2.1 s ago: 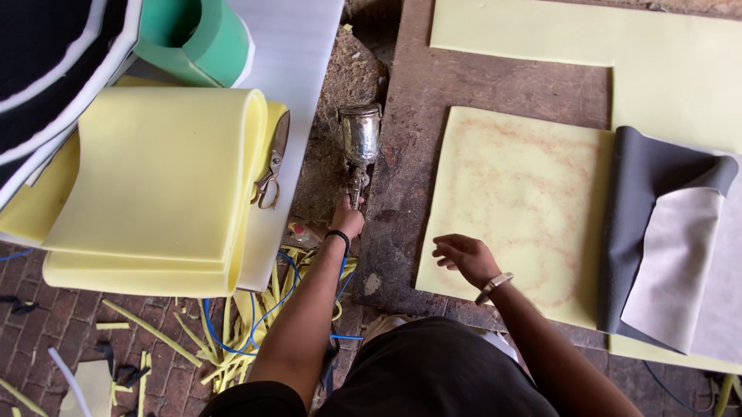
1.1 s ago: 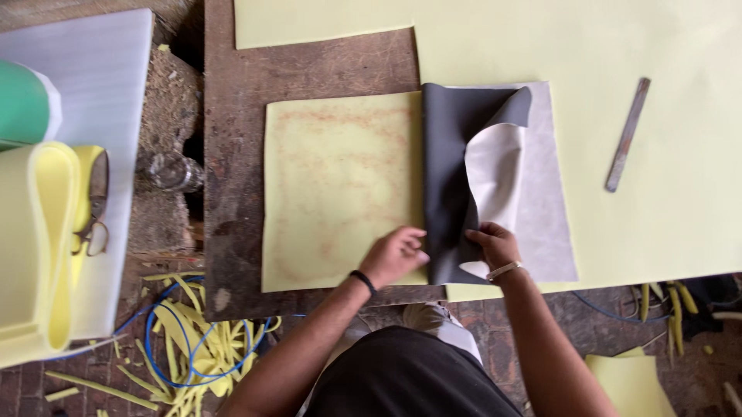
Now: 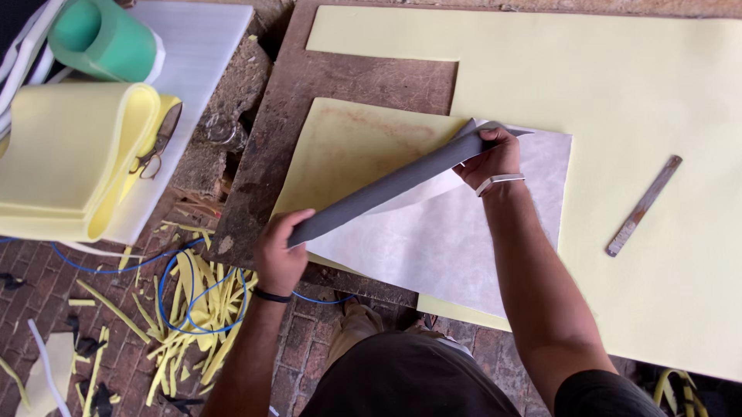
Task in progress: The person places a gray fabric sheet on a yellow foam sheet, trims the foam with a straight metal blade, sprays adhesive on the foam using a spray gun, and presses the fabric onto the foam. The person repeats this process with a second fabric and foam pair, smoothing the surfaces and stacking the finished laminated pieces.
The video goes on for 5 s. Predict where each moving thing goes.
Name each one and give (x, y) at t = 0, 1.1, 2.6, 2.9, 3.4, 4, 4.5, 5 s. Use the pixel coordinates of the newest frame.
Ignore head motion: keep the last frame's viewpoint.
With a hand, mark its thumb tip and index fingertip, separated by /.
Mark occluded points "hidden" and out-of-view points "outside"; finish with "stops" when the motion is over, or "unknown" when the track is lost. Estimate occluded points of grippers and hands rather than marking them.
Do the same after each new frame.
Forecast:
gray fabric sheet: (435, 214) (399, 195) (411, 188) (400, 185) (406, 168) (410, 158) stops
left hand: (304, 223)/(308, 208) (274, 241)/(269, 238) (313, 205)/(298, 179) (360, 202)/(355, 174) (352, 113)/(348, 90) (348, 86)/(339, 65) stops
right hand: (486, 133)/(471, 125) (338, 135)/(347, 131) (309, 173)/(313, 172) (281, 168)/(289, 163) (360, 145)/(379, 126) (403, 83)/(426, 66) (381, 95)/(402, 77) (407, 179)/(437, 163)

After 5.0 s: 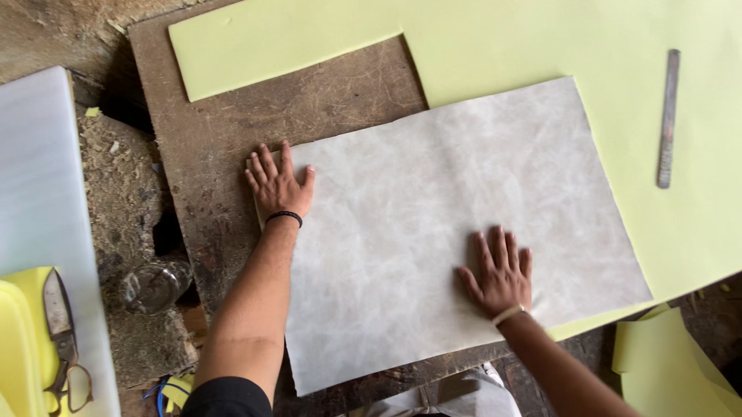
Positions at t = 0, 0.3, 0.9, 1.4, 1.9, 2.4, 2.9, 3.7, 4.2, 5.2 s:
metal spray gun: (158, 285) (158, 285) (158, 285) (158, 285) (158, 285) (158, 285) (182, 280) (226, 341) (660, 182) outside
gray fabric sheet: (446, 232) (446, 232) (446, 232) (441, 236) (456, 283) (364, 324) (378, 336) stops
blue air hose: (168, 394) (168, 394) (168, 394) (168, 394) (168, 394) (168, 394) (168, 394) outside (507, 371) (536, 357)
left hand: (310, 168)/(280, 141) (358, 189)/(325, 162) (338, 341)/(309, 319) (400, 368)/(358, 351) (432, 353)/(419, 336) (302, 342)/(295, 339) (214, 284)/(139, 287) (200, 410)/(83, 337) (499, 405)/(490, 412) (475, 377)/(461, 369)
right hand: (457, 268)/(481, 230) (458, 281)/(479, 245) (551, 289)/(576, 256) (606, 260)/(618, 252) (509, 269)/(512, 263) (379, 346)/(381, 317) (373, 354)/(373, 316) (250, 407)/(281, 342) (574, 239)/(581, 228) (709, 229)/(711, 226)

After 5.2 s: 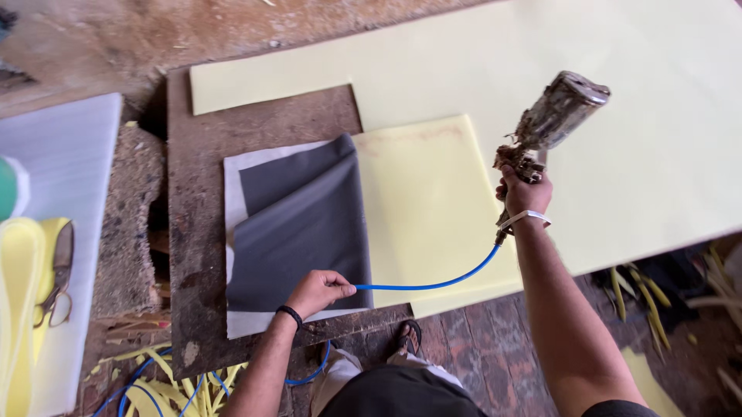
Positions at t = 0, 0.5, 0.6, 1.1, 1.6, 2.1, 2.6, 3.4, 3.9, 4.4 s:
metal spray gun: (548, 125) (511, 260) (478, 263) (433, 199) (437, 230) (516, 206) (504, 189) (497, 258) (476, 198) (238, 241)
blue air hose: (412, 287) (366, 379) (342, 378) (335, 372) (361, 400) (386, 376) (375, 367) (359, 385) (337, 385) outside
left hand: (355, 290)/(349, 291) (335, 321)/(334, 311) (327, 327)/(328, 315) (304, 330)/(304, 316) (330, 342)/(330, 320) (343, 336)/(340, 319) (332, 330)/(330, 310) (353, 360)/(356, 332) (318, 348)/(324, 337) (252, 320)/(259, 310)
right hand: (506, 167)/(512, 168) (475, 297)/(482, 293) (448, 305)/(453, 300) (412, 252)/(428, 232) (426, 284)/(435, 275) (481, 256)/(496, 243) (465, 242)/(480, 226) (475, 309)/(482, 295) (431, 246)/(442, 227) (227, 324)/(234, 273)

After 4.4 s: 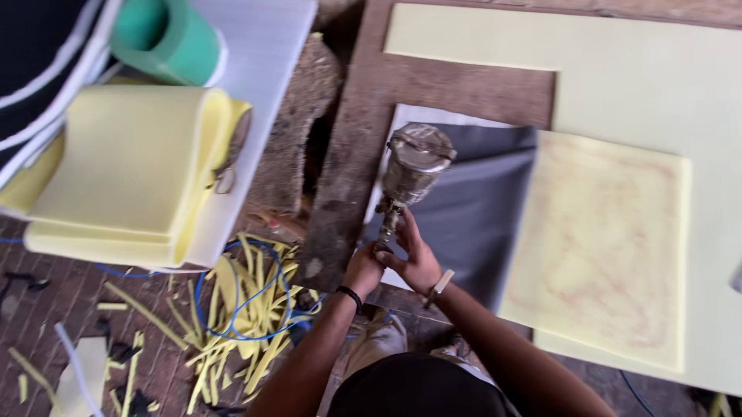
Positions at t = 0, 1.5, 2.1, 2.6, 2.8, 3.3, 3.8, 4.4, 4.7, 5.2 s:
metal spray gun: (409, 177) (299, 128) stops
gray fabric sheet: (454, 206) (442, 176) (499, 192) (495, 212) (483, 208) (511, 208) (475, 225) (488, 213) (492, 195) (497, 199)
blue air hose: (284, 303) (361, 225) stops
left hand: (380, 254)/(386, 247) (396, 208)/(403, 211) (470, 261)/(483, 232) (549, 276)/(548, 259) (598, 292)/(597, 274) (575, 293)/(591, 266) (510, 237)/(505, 204) (528, 162)/(556, 138) (583, 147)/(582, 140) (584, 139)/(595, 124)
right hand: (380, 252)/(401, 207) (461, 239)/(462, 228) (677, 292)/(686, 286) (664, 334)/(669, 333) (655, 329)/(650, 332) (601, 289)/(611, 277) (565, 264)/(577, 248) (559, 199)/(567, 198) (571, 174)/(583, 159) (603, 128)/(633, 118)

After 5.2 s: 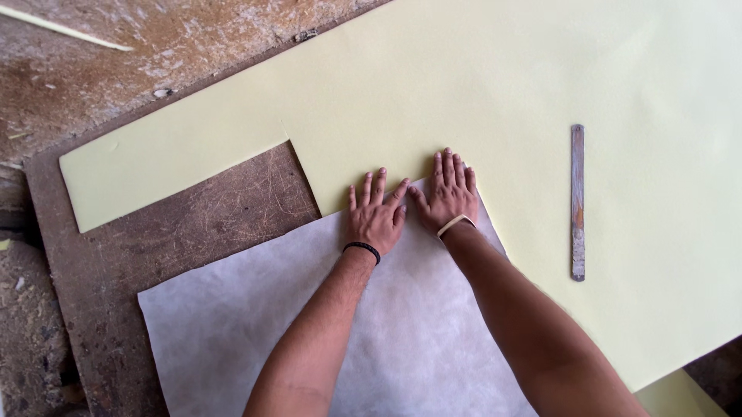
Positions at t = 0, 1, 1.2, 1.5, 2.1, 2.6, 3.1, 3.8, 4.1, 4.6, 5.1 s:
gray fabric sheet: (348, 313) (348, 313) (348, 313) (348, 313) (348, 313) (348, 313) (348, 313) (348, 313) (379, 324) (378, 353) outside
left hand: (403, 205)/(405, 177) (402, 239)/(377, 207) (422, 330)/(401, 293) (432, 401)/(428, 360) (373, 248)/(349, 215) (376, 244)/(349, 210) (380, 248)/(356, 214) outside outside outside outside
right hand: (413, 185)/(440, 151) (504, 373)/(549, 340) (512, 381)/(554, 347) (435, 393)/(446, 345) (410, 236)/(430, 193) (417, 190)/(452, 154) (475, 317)/(515, 281) (513, 416)/(562, 394) outside outside outside

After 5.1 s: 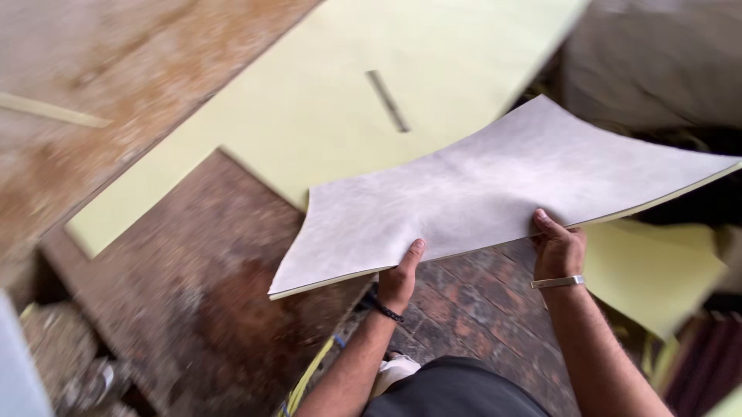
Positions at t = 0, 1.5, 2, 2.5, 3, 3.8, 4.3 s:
gray fabric sheet: (475, 197) outside outside outside outside outside outside
rectangular yellow foam piece: (475, 208) outside outside outside outside outside hidden
left hand: (418, 245)/(420, 241) outside outside outside outside outside outside
right hand: (541, 210)/(546, 208) outside outside outside outside outside outside

